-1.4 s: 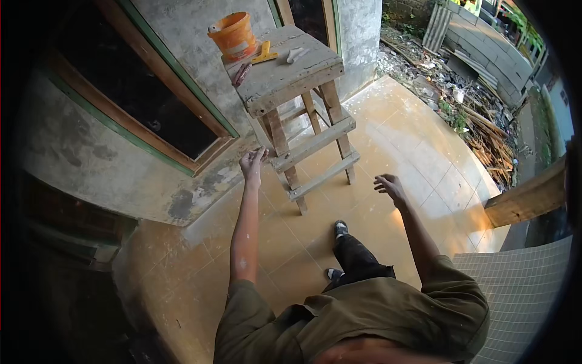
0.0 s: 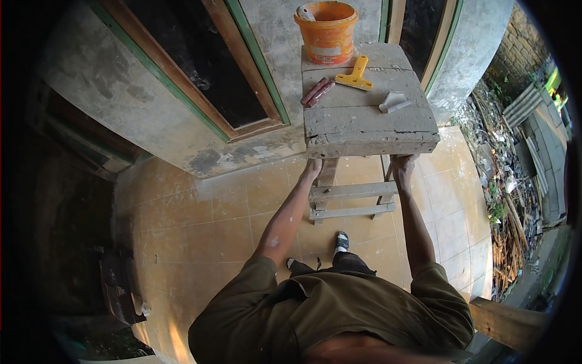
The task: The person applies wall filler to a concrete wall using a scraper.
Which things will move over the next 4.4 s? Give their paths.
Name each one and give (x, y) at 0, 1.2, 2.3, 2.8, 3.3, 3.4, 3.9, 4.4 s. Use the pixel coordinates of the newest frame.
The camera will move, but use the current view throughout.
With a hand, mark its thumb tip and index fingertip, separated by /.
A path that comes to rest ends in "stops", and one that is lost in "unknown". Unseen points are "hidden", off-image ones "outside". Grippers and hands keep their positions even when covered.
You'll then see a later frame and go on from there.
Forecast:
wooden step stool: (366, 123) (246, 181) hidden (226, 195) stops
orange plastic bucket: (326, 33) (326, 33) (326, 33) (326, 33) (108, 149) (115, 144) (131, 134) (121, 141)
wide red plastic scraper: hidden hidden hidden hidden hidden hidden (128, 143) (114, 143)
white-handled putty knife: (306, 15) (306, 15) (306, 15) (306, 15) (306, 15) (94, 147) (102, 137) (102, 172)
left hand: (311, 151)/(318, 148) (212, 232)/(216, 221) unknown
right hand: (391, 153)/(411, 147) (262, 225)/(271, 218) (230, 221)/(227, 206) (116, 161)/(108, 152) (118, 171)/(112, 162) (119, 173)/(113, 163) (130, 137)/(128, 137) (115, 135)/(113, 132)

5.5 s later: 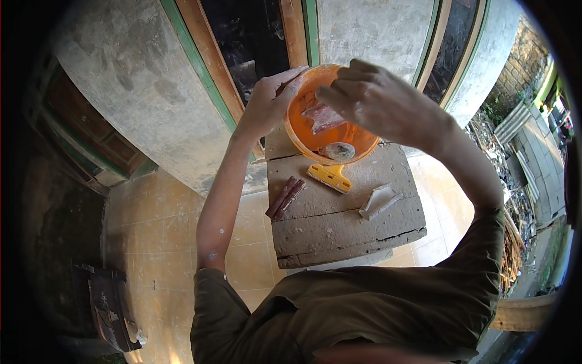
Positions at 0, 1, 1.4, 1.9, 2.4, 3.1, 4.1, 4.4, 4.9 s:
orange plastic bucket: (333, 116) (333, 116) (335, 116) (335, 116) (335, 116) (323, 111) (310, 112) stops
wide red plastic scraper: (326, 116) (317, 114) (317, 112) (313, 113) (319, 115) (338, 67) (342, 58) (344, 63) (348, 65)
left hand: (301, 79)/(305, 70) (305, 84)/(303, 75) (306, 82)/(307, 73) (300, 85)/(302, 75) (306, 81)/(308, 71) (287, 71)/(292, 68) (296, 76)/(295, 70) (302, 81)/(301, 63) (301, 84)/(301, 69)
right hand: (337, 105)/(324, 91) (325, 106)/(325, 102) (318, 108)/(323, 103) (315, 106)/(316, 102) (322, 103)/(322, 98) (343, 64)/(338, 48) (349, 36)/(345, 33) (352, 38)/(346, 34) (357, 43)/(351, 38)

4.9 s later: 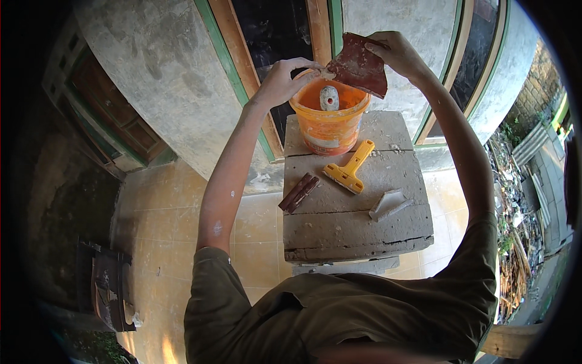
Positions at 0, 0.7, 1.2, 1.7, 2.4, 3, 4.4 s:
wide red plastic scraper: (359, 66) (361, 65) (358, 62) (141, 307) (123, 240) (109, 140) (95, 27)
left hand: (317, 78)/(318, 67) (303, 79)/(304, 66) (208, 130)/(208, 122) (120, 311)/(118, 305) (103, 254)/(103, 251) (94, 170)/(95, 166) (97, 68)/(96, 66)
right hand: (367, 46)/(363, 42) (370, 44)/(367, 41) (383, 45)/(371, 48) (139, 317)/(138, 302) (126, 244)/(124, 240) (108, 145)/(110, 142) (98, 28)/(94, 28)

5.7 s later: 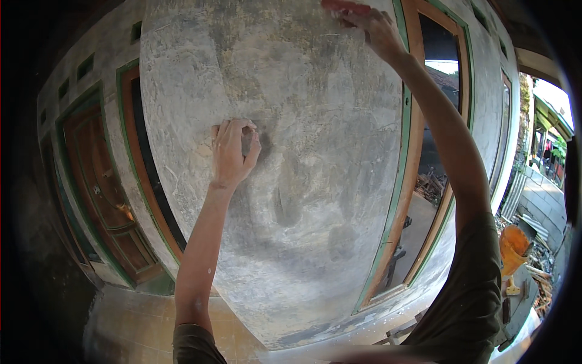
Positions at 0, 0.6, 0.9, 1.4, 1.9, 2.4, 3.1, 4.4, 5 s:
wide red plastic scraper: (344, 7) outside outside (248, 31) hidden hidden (246, 14) (370, 84) (393, 74)
left hand: (255, 135)/(253, 127) (255, 140)/(253, 131) (236, 149)/(233, 138) (225, 146)/(223, 136) (205, 138)/(202, 128) (201, 135)/(198, 128) (204, 136)/(200, 130) (281, 136)/(283, 129) (295, 136)/(298, 128)
right hand: (359, 25)/(344, 15) (316, 8)/outside (260, 9)/outside (258, 38)/(253, 30) outside outside (253, 1)/outside (384, 100)/(370, 86) (407, 76)/(396, 71)

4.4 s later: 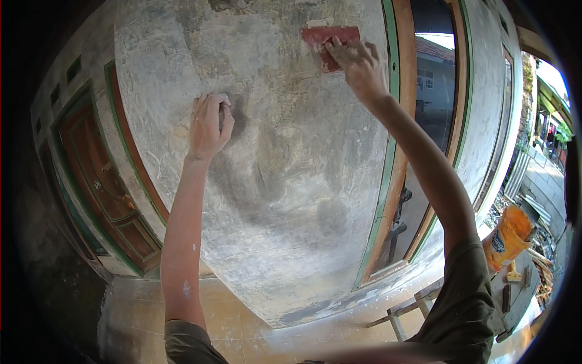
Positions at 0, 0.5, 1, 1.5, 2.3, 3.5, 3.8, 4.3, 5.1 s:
wide red plastic scraper: (329, 44) (348, 27) (339, 43) (342, 41) (320, 107) (219, 65) (199, 60) (198, 48) (197, 30)
left hand: (227, 109)/(227, 102) (241, 107)/(242, 99) (242, 116)/(242, 107) (236, 114)/(236, 106) (233, 110)/(231, 96) (164, 122)/(160, 115) (162, 130)/(156, 123) (156, 130)/(151, 120) (153, 135)/(149, 126)
right hand: (349, 60)/(329, 46) (368, 28)/(352, 24) (350, 47)/(343, 36) (345, 42)/(327, 37) (327, 109)/(317, 110) outside (215, 62)/(200, 61) outside (195, 12)/(192, 12)

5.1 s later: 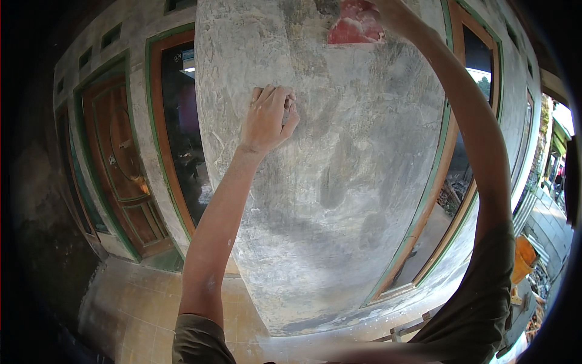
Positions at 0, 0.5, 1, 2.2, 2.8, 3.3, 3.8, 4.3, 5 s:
wide red plastic scraper: (356, 25) (355, 29) (355, 33) (433, 91) hidden hidden (427, 89) (414, 96) outside
left hand: (292, 107)/(289, 95) (289, 108)/(289, 100) (305, 106)/(305, 95) (388, 132)/(390, 125) (403, 132)/(408, 126) (412, 131)/(415, 125) (356, 134)/(359, 123) (342, 144)/(344, 130) (322, 129)/(322, 116)
right hand: (363, 10)/(356, 7) outside (377, 29)/(378, 28) (445, 83)/(440, 77) outside (448, 10)/(445, 3) (437, 104)/(434, 92) (430, 88)/(425, 86) outside

